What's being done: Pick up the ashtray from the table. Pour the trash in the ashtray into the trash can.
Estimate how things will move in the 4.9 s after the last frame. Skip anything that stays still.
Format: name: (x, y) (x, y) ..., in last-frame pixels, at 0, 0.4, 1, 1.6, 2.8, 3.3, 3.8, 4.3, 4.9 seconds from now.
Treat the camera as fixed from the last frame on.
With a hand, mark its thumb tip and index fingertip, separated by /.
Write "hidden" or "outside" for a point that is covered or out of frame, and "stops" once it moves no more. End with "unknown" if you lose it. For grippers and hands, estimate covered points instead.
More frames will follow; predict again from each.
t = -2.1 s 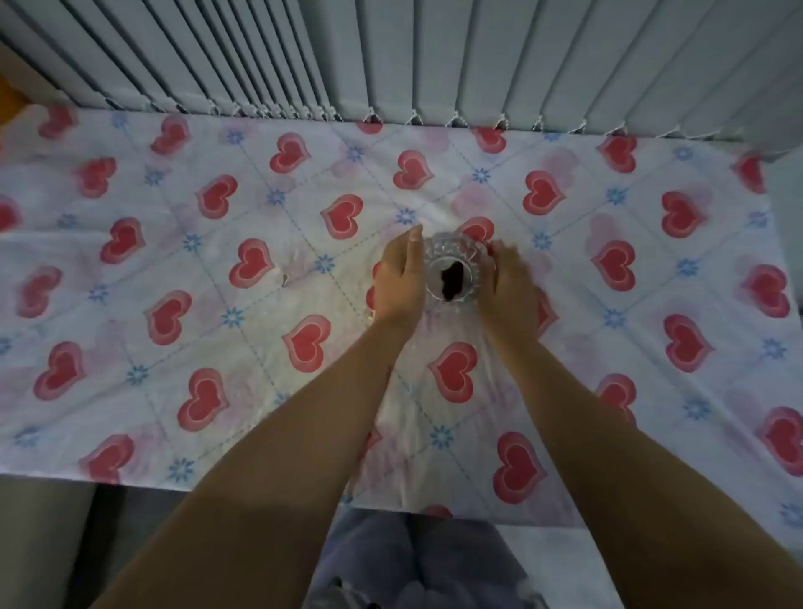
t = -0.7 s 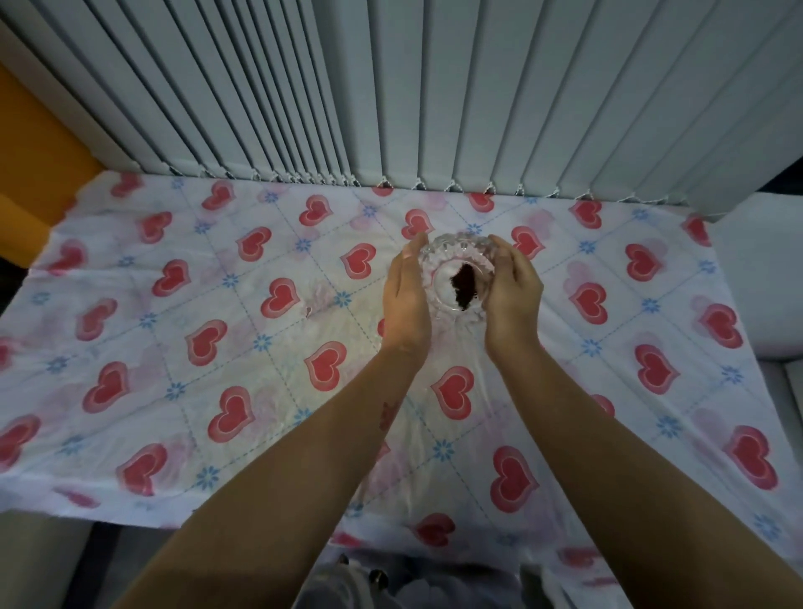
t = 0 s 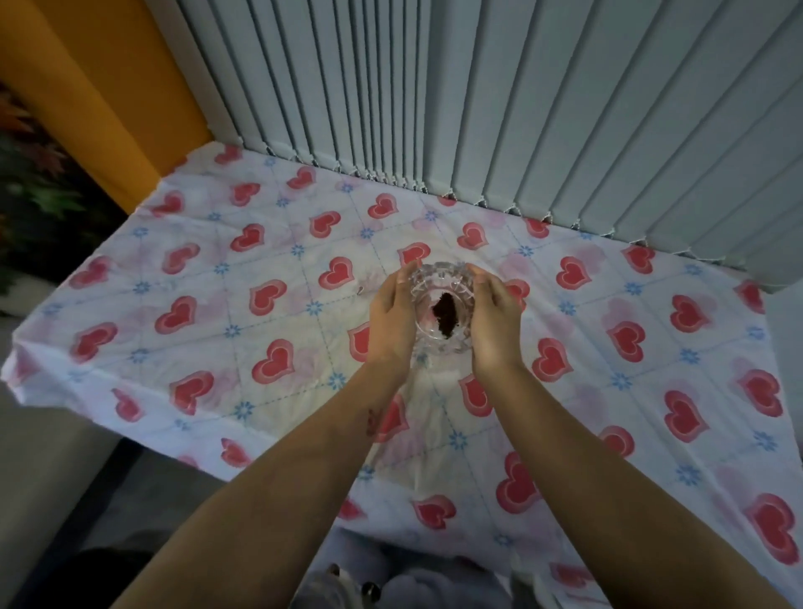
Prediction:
clear glass ashtray: (442, 308) (331, 364) outside outside (103, 608) (113, 595) (115, 596) (116, 591) (106, 597)
left hand: (406, 273)/(423, 261) (280, 345)/(295, 324) outside outside outside outside outside outside outside
right hand: (478, 277)/(462, 267) (361, 326)/(345, 314) outside outside (96, 588)/(87, 591) (106, 573)/(97, 574) (105, 577)/(98, 577) (100, 576)/(94, 572) (89, 585)/(81, 581)

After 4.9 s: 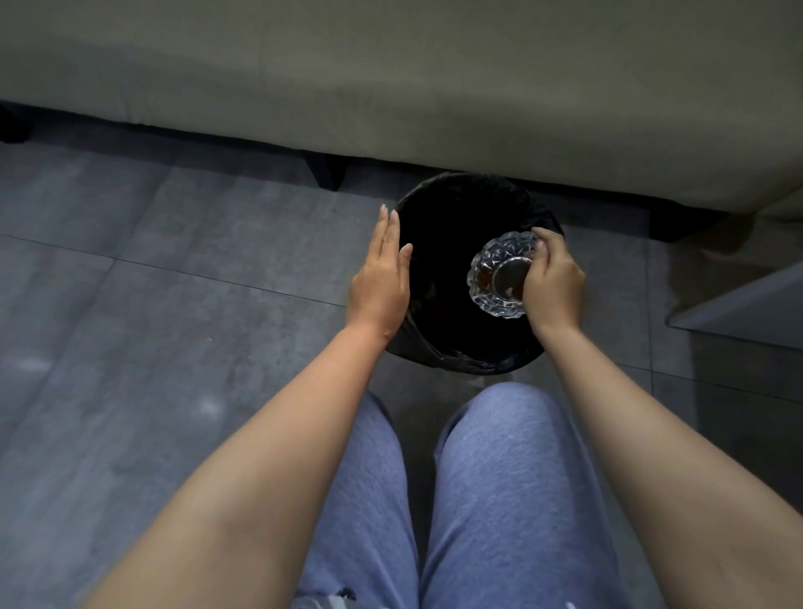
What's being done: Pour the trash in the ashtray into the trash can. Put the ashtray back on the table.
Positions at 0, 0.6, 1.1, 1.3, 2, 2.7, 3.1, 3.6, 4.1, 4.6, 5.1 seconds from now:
clear glass ashtray: (507, 275) (505, 297) (492, 278) (497, 281) (488, 276) (459, 277) (461, 272) (712, 2) hidden hidden hidden
left hand: (407, 245)/(393, 211) (403, 245)/(391, 212) (393, 250)/(380, 217) (388, 253)/(375, 220) (376, 264)/(361, 237) (418, 231)/(433, 231) (413, 230)/(440, 234) outside unknown
right hand: (541, 246)/(533, 232) (524, 264)/(516, 245) (523, 252)/(514, 232) (521, 252)/(513, 234) (525, 245)/(510, 237) (503, 250)/(484, 243) (511, 242)/(492, 226) outside unknown

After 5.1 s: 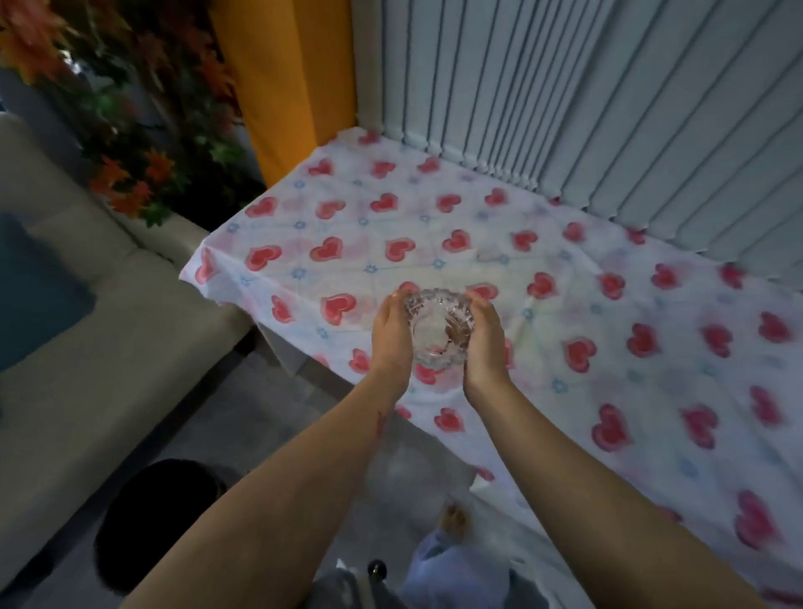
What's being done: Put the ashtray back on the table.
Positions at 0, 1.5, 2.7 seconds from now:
clear glass ashtray: (437, 328) (560, 299) (573, 281)
left hand: (402, 294)/(417, 288) (541, 276)/(544, 275) (564, 298)/(546, 260)
right hand: (465, 298)/(453, 297) (584, 292)/(587, 294) (572, 296)/(605, 283)

